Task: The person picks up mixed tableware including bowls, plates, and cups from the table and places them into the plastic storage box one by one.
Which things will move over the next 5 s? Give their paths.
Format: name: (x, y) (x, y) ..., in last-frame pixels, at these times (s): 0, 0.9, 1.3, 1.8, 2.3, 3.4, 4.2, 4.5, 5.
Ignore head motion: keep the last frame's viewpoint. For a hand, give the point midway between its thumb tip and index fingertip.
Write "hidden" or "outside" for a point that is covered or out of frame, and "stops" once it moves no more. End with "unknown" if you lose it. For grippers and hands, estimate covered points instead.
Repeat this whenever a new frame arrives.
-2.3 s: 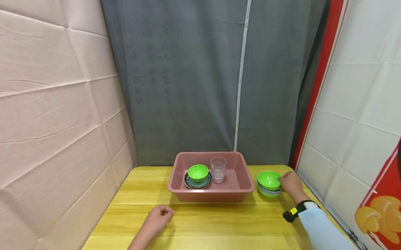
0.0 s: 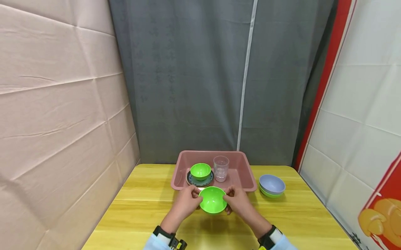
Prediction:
green plastic bowl: (212, 200) (206, 182) (204, 166) (200, 161) (202, 165) (201, 169) stops
left hand: (201, 198) (194, 177) (193, 164) (189, 163) (190, 167) (190, 170) (190, 171) (193, 166) (182, 178)
right hand: (225, 199) (229, 206) (229, 210) (230, 216) (232, 217) (233, 220) (234, 221) (241, 219) (252, 213)

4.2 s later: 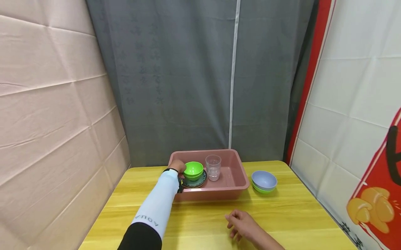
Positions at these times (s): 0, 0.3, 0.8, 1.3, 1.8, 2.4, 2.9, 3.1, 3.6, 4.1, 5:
light blue plastic bowl: (264, 180) (264, 180) (264, 180) (264, 180) (264, 180) (264, 180) (263, 179) (263, 179) (264, 179) (264, 177) (236, 184)
left hand: (182, 172) (184, 168) (173, 181) (163, 208) (167, 211) (169, 213) (169, 215) (170, 216) (170, 217) (169, 217) (183, 204)
right hand: (228, 221) (234, 219) (245, 212) (249, 209) (268, 192) (278, 181) (277, 184) (278, 183) (278, 180) (280, 176) (248, 181)

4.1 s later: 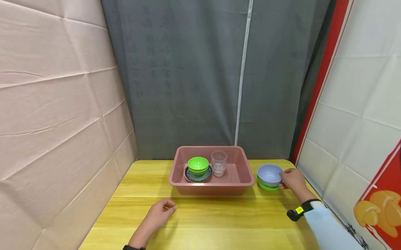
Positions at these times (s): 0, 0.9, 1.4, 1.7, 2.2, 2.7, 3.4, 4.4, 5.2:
light blue plastic bowl: (270, 175) (242, 180) (221, 188) (216, 190) (213, 192) (211, 193) (201, 181) (198, 154) (198, 160)
left hand: (175, 209) (189, 198) (201, 190) (203, 189) (202, 191) (200, 191) (189, 179) (188, 156) (186, 162)
right hand: (286, 175) (253, 179) (232, 185) (226, 187) (223, 189) (222, 191) (238, 199) (243, 205) (246, 206)

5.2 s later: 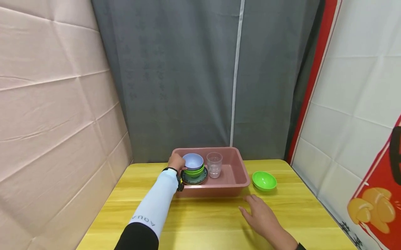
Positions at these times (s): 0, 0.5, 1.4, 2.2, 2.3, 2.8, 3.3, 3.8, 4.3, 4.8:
left hand: (181, 164) (181, 167) (182, 164) (156, 172) (155, 176) (152, 192) (156, 197) (157, 200) (156, 200) (154, 196)
right hand: (242, 207) (243, 209) (248, 207) (264, 196) (265, 195) (271, 193) (277, 181) (276, 180) (278, 180) (281, 175)

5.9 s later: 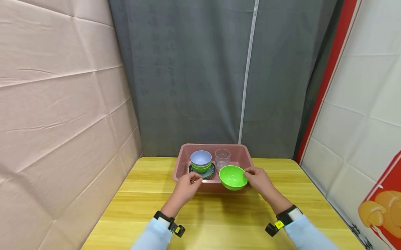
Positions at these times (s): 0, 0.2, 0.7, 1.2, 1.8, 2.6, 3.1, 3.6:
green plastic bowl: (233, 178) (227, 179) (220, 182) (217, 183) (205, 168) (202, 154) (201, 156) hidden
left hand: (202, 181) (209, 179) (210, 180) (206, 180) (193, 166) (191, 152) (189, 154) unknown
right hand: (244, 174) (237, 176) (231, 180) (227, 181) (256, 188) (265, 198) (264, 200) unknown

